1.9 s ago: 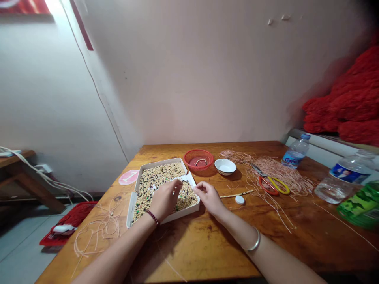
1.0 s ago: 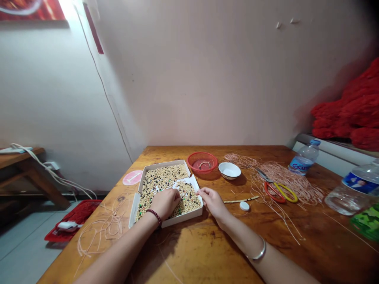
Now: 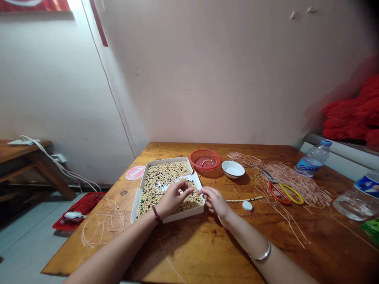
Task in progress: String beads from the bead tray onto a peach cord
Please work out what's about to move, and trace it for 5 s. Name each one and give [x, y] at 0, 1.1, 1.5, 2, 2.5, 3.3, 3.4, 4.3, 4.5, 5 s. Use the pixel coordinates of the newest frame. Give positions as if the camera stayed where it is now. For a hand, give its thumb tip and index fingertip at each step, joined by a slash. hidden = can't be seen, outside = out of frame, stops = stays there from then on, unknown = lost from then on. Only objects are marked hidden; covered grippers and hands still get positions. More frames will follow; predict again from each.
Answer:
left hand: [193, 188]/[191, 192] [192, 186]/[191, 190] [189, 197]/[184, 193] [186, 195]/[186, 196] [190, 192]/[190, 193] [190, 193]/[191, 194] stops
right hand: [200, 188]/[198, 195] [197, 194]/[197, 198] [205, 187]/[207, 191] [202, 188]/[205, 194] [198, 193]/[204, 198] stops

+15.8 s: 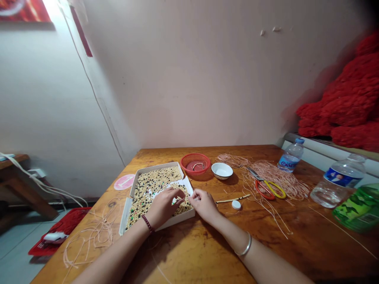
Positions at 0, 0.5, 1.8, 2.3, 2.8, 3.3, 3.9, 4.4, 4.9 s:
left hand: [183, 200]/[183, 199] [182, 199]/[182, 200] [183, 200]/[183, 200] [184, 202]/[183, 201] [181, 210]/[181, 208] [186, 197]/[186, 198] [189, 197]/[189, 197] stops
right hand: [190, 198]/[193, 203] [190, 198]/[193, 203] [188, 198]/[189, 202] [185, 201]/[186, 204] [193, 196]/[195, 199] [200, 189]/[200, 191] [190, 195]/[194, 199] stops

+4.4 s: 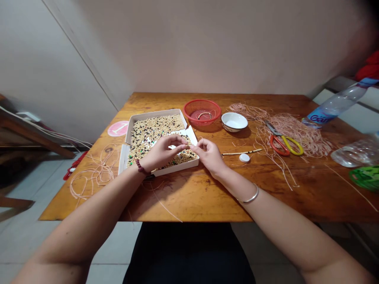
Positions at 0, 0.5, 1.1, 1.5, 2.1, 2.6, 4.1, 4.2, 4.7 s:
left hand: [189, 147]/[187, 147] [189, 148]/[188, 148] [189, 148]/[187, 148] [189, 149]/[188, 151] [188, 149]/[185, 141] [187, 149]/[186, 140] [190, 156]/[186, 155] [189, 155]/[189, 155] [182, 146]/[182, 144]
right hand: [191, 145]/[197, 151] [191, 146]/[197, 151] [191, 146]/[197, 151] [190, 148]/[193, 151] [193, 147]/[193, 150] [194, 148]/[196, 150] [191, 147]/[190, 153] [192, 146]/[192, 152] [189, 147]/[189, 155]

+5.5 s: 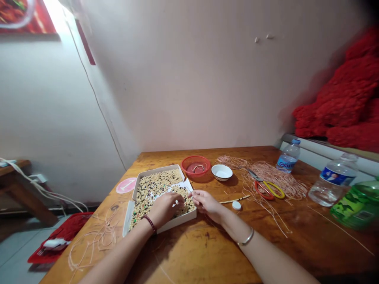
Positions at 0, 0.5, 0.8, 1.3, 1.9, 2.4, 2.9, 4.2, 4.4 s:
right hand: [191, 193]/[190, 198] [187, 197]/[196, 205] [186, 199]/[195, 207] [187, 200]/[195, 208] [188, 203]/[195, 211] [188, 204]/[196, 211] [186, 201]/[186, 205] [186, 205]/[185, 204] [186, 204]/[183, 205]

